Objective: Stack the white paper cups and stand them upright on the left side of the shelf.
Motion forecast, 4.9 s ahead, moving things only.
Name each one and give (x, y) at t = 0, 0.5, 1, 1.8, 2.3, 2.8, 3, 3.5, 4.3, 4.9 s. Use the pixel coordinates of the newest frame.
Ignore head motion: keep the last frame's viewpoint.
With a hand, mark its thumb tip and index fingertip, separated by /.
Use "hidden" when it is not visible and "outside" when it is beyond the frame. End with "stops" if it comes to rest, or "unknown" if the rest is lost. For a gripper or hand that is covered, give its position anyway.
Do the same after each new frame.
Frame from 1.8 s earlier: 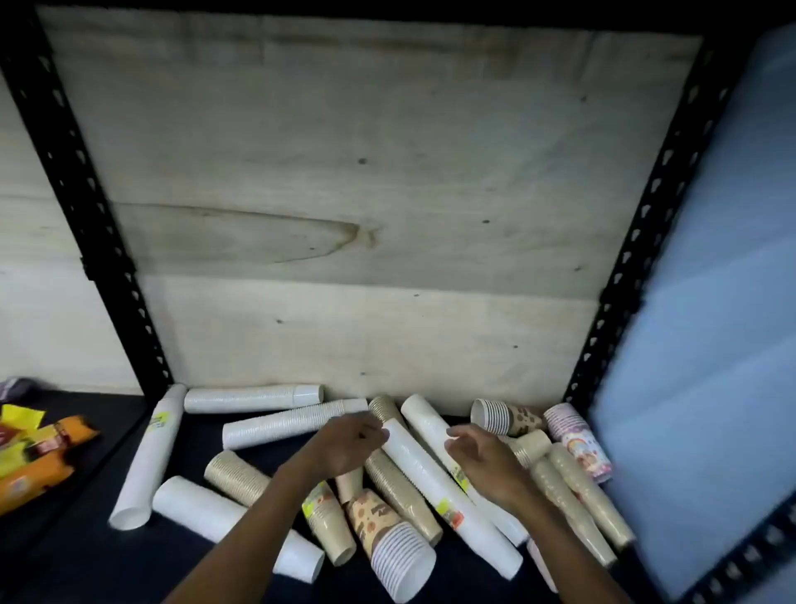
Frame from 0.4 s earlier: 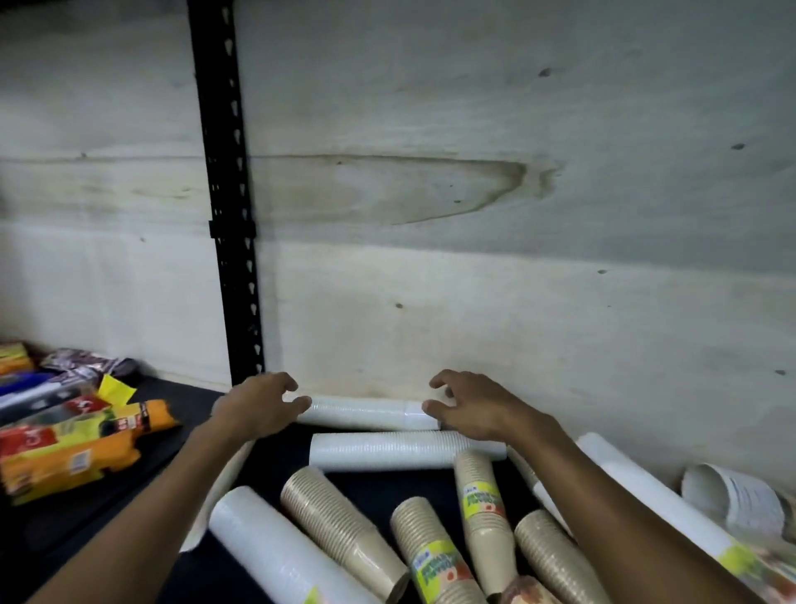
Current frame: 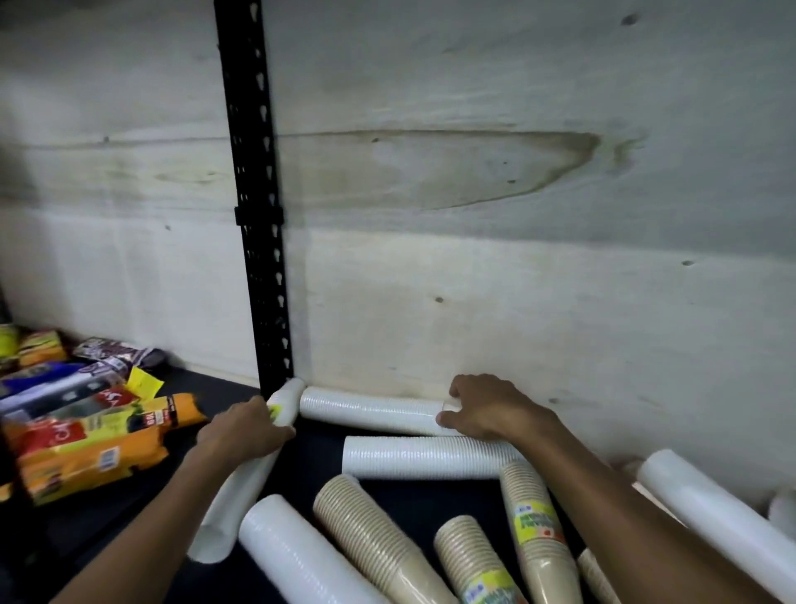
tall white paper cup stack: (247, 471) (249, 455) (272, 396) (308, 358) (289, 364) (292, 362) (302, 356) (312, 347) (319, 342) (325, 342)
tall white paper cup stack: (383, 412) (378, 408) (420, 355) (396, 351) (389, 350) (408, 352) (396, 352) (366, 350) (353, 346) (368, 346)
left hand: (293, 431)/(260, 415) (289, 422)/(252, 414) (303, 372)/(268, 340) (337, 368)/(299, 334) (323, 399)/(287, 374) (307, 435)/(288, 390) (318, 425)/(296, 385) (319, 420)/(305, 373) (324, 411)/(317, 367) (322, 412)/(320, 363)
right hand: (438, 414)/(454, 391) (434, 413)/(441, 393) (430, 291)/(456, 280) (375, 352)/(412, 327) (367, 400)/(404, 376) (385, 426)/(410, 388) (369, 420)/(400, 385) (355, 416)/(373, 382) (339, 405)/(373, 381) (347, 407)/(373, 390)

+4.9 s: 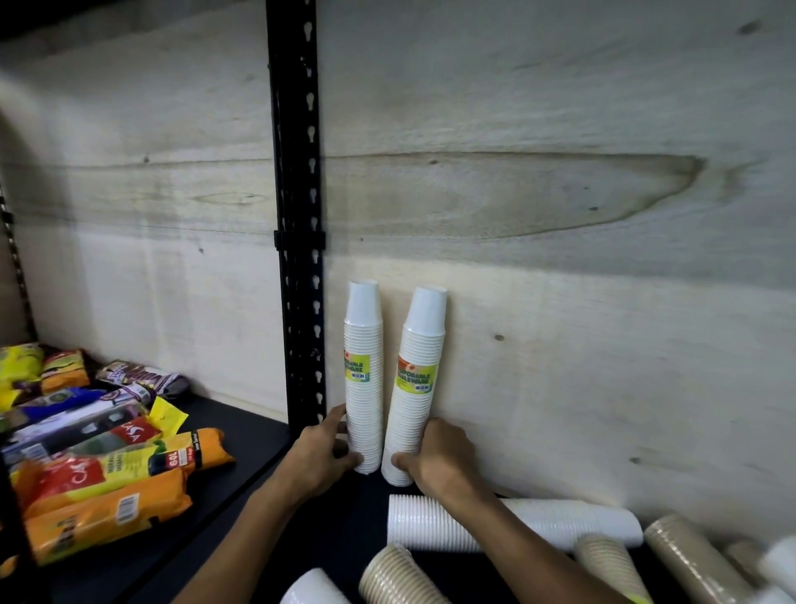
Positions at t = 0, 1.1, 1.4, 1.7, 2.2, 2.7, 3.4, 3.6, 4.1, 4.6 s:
tall white paper cup stack: (515, 524) (515, 524) (515, 524) (515, 524) (502, 521) (502, 487) (519, 519) (504, 501) (530, 461) (563, 447)
short brown paper cup stack: (613, 572) (613, 572) (613, 572) (613, 572) outside (650, 579) (660, 564) (670, 529) (679, 528) (652, 509)
left hand: (359, 457)/(357, 401) (358, 466)/(340, 408) (386, 440)/(372, 417) (489, 530)/(460, 476) (438, 558)/(413, 489) (449, 483)/(414, 426) (440, 560)/(437, 483) (443, 560)/(418, 483) (475, 556)/(448, 481) (518, 537)/(497, 468)
right hand: (390, 455)/(416, 434) (393, 467)/(419, 439) (487, 460)/(517, 439) (601, 538)/(644, 548) outside (614, 580)/(635, 540) (634, 546)/(660, 520) (643, 514)/(654, 486) (699, 552)/(682, 504) (667, 515)/(665, 441)

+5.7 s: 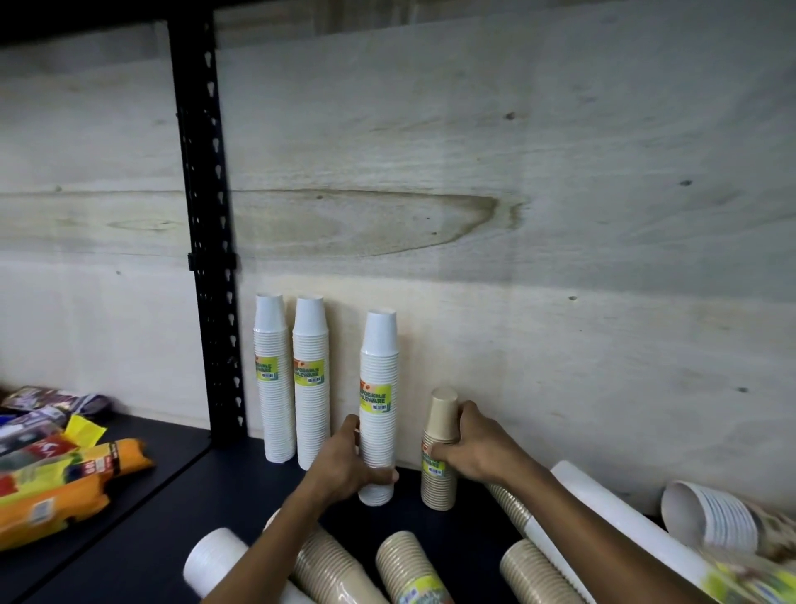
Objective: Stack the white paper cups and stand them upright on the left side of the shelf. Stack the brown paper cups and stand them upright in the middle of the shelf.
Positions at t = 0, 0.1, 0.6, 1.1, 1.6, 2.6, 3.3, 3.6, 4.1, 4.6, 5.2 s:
tall white paper cup stack: (378, 406) (378, 406) (374, 398) (371, 392) (363, 391) stops
short brown paper cup stack: (440, 450) (439, 449) (427, 440) (410, 435) stops
tall white paper cup stack: (653, 536) (653, 536) (653, 536) (653, 536) (653, 536) (653, 536) outside outside outside (780, 541) (777, 486)
short brown paper cup stack: (510, 504) (510, 504) (510, 504) (510, 504) (510, 504) (510, 504) (525, 497) (531, 498) (516, 484) (510, 466) (496, 450)
left hand: (400, 477)/(370, 427) (400, 477)/(368, 427) (389, 475)/(360, 429) (384, 465)/(359, 424) (378, 464)/(356, 428) (499, 455)/(477, 463) (553, 453)/(546, 501) (544, 443)/(562, 507) (481, 482)/(514, 440) (484, 474)/(493, 428) (510, 475)/(477, 443)
right hand: (429, 450)/(453, 413) (424, 459)/(453, 420) (419, 463)/(436, 434) (407, 454)/(428, 430) (410, 453)/(428, 430) (587, 485)/(637, 503) (660, 541)/(678, 563) (697, 507)/(699, 525) (693, 506)/(693, 521) (730, 518)/(681, 478) outside/(729, 427)

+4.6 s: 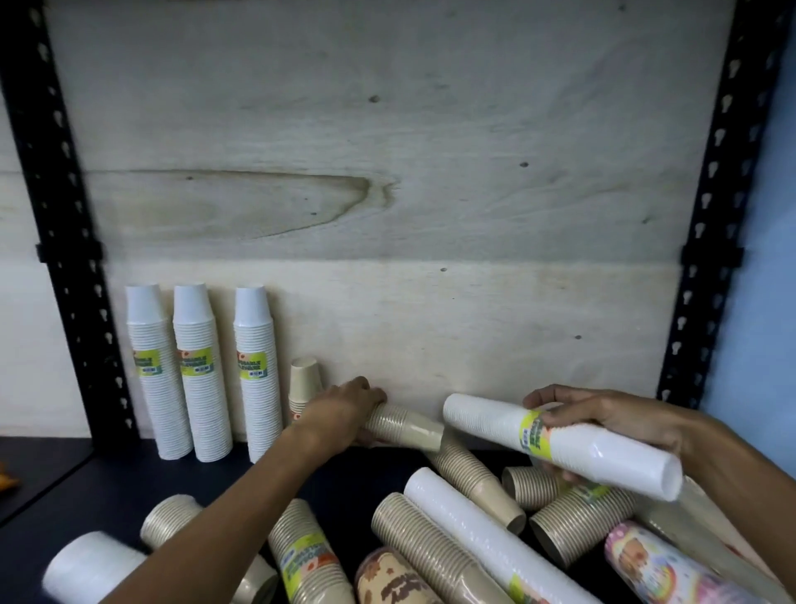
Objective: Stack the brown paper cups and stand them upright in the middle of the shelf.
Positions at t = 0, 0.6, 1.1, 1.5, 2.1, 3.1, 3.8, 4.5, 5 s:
tall white paper cup stack: (560, 443) (553, 400) (513, 384) (495, 378) (486, 379) (481, 376) stops
short brown paper cup stack: (398, 426) (385, 414) (379, 416) (381, 414) (376, 414) stops
tall white paper cup stack: (498, 548) (498, 548) (498, 548) (498, 548) (498, 548) (498, 548) outside (531, 487) (475, 408)
short brown paper cup stack: (438, 553) (438, 553) (438, 553) (438, 553) (438, 553) (438, 553) (450, 554) (445, 550) (414, 493)
left hand: (375, 437)/(385, 395) (397, 434)/(372, 411) (391, 439)/(370, 416) (394, 441)/(367, 411) (391, 442)/(360, 410) (374, 441)/(344, 406) (434, 543)/(411, 509) (398, 525)/(434, 501) (364, 521)/(397, 469)
right hand: (543, 435)/(523, 412) (583, 358)/(550, 365) (510, 346)/(510, 340) (490, 334)/(497, 321) (463, 388)/(486, 360) (472, 434)/(501, 411) outside (570, 466)/(571, 445) (488, 353)/(520, 325)

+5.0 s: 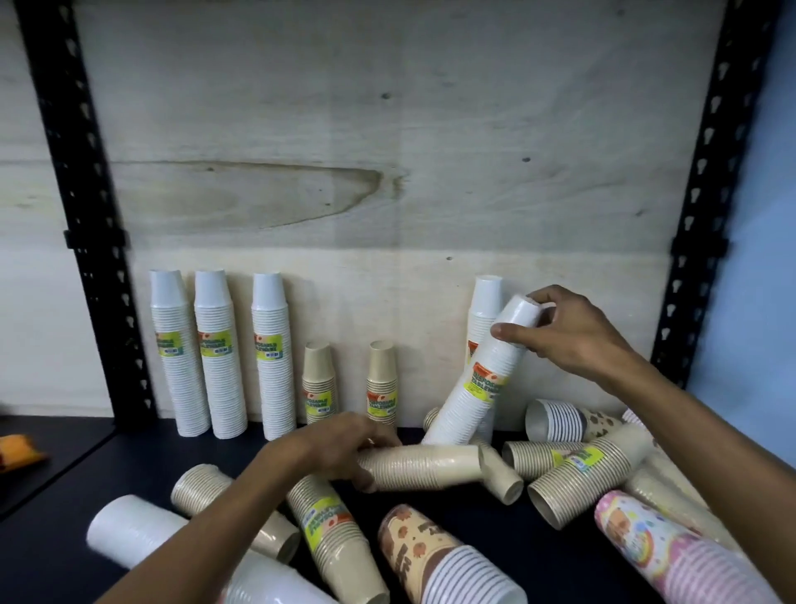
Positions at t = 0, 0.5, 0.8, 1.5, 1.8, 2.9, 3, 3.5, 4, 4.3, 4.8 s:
tall white paper cup stack: (480, 380) (430, 378) (425, 379) (427, 381) (419, 379) (384, 375) stops
short brown paper cup stack: (419, 467) (354, 421) (350, 423) (356, 418) (351, 417) (321, 412) stops
short brown paper cup stack: (336, 538) (336, 538) (336, 538) (336, 538) (336, 538) (336, 538) (336, 538) (354, 527) (361, 496) (364, 448) (354, 460)
short brown paper cup stack: (485, 463) (485, 463) (485, 463) (485, 463) (485, 463) (485, 463) (485, 463) (464, 446) (460, 409) (446, 404) (445, 404)
left hand: (375, 486)/(405, 441) (347, 469)/(355, 416) (366, 469)/(353, 428) (368, 447)/(342, 397) (362, 444)/(341, 395) (320, 435)/(297, 401) (321, 447)/(306, 429) (322, 525)/(369, 480) (334, 520)/(352, 459) (373, 493)/(351, 439) (374, 518)/(362, 451)
right hand: (492, 332)/(520, 308) (419, 313)/(449, 312) (405, 352)/(441, 335) (408, 435)/(434, 409) (403, 433)/(428, 405) (408, 443)/(430, 416) (429, 448)/(453, 416) (468, 465)/(482, 428) (448, 388)/(475, 361) (438, 384)/(460, 361) (431, 393)/(458, 369)

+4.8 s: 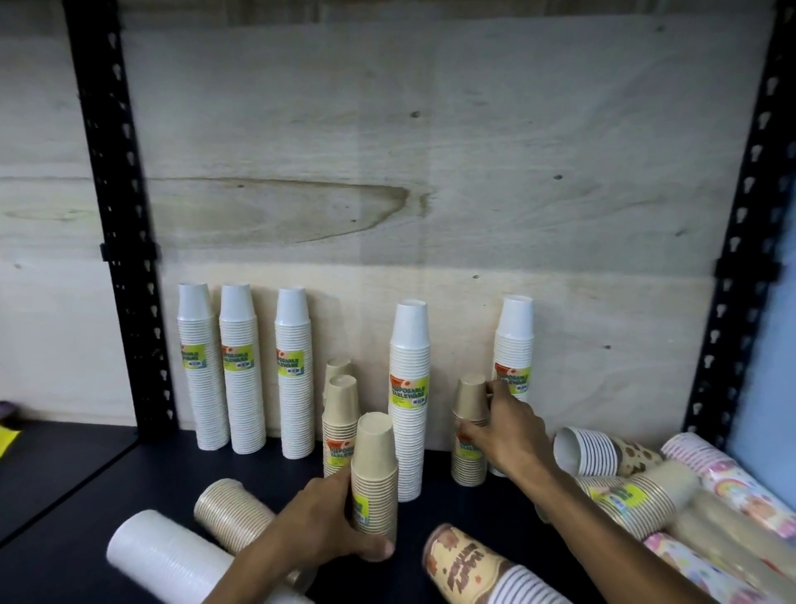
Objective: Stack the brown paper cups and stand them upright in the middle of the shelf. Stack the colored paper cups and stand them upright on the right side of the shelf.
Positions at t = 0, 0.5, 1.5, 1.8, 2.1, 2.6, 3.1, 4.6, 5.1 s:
short brown paper cup stack: (374, 486) (385, 477) (387, 471) stops
short brown paper cup stack: (470, 430) (454, 427) (455, 413) stops
brown patterned birthday cup stack: (490, 573) (490, 573) (490, 573) outside (503, 581) (506, 512) (486, 493) (464, 464) (464, 464)
short brown paper cup stack: (636, 504) (636, 504) (636, 504) (636, 504) (636, 504) (636, 504) (621, 522) (538, 454) (512, 469)
left hand: (396, 552)/(383, 476) (402, 541)/(381, 480) (342, 501)/(320, 480) (334, 513)/(307, 497) (387, 525)/(350, 530) (527, 544)/(482, 482) (511, 533)/(471, 471) (615, 522)/(581, 486) (641, 453)/(616, 422)
right hand: (456, 417)/(484, 393) (446, 415)/(464, 386) (435, 481)/(472, 506) (403, 585)/(452, 571) (440, 519)/(467, 518) (495, 463)/(497, 448) (622, 455)/(671, 445) (640, 453)/(632, 422) (716, 476)/(735, 463)

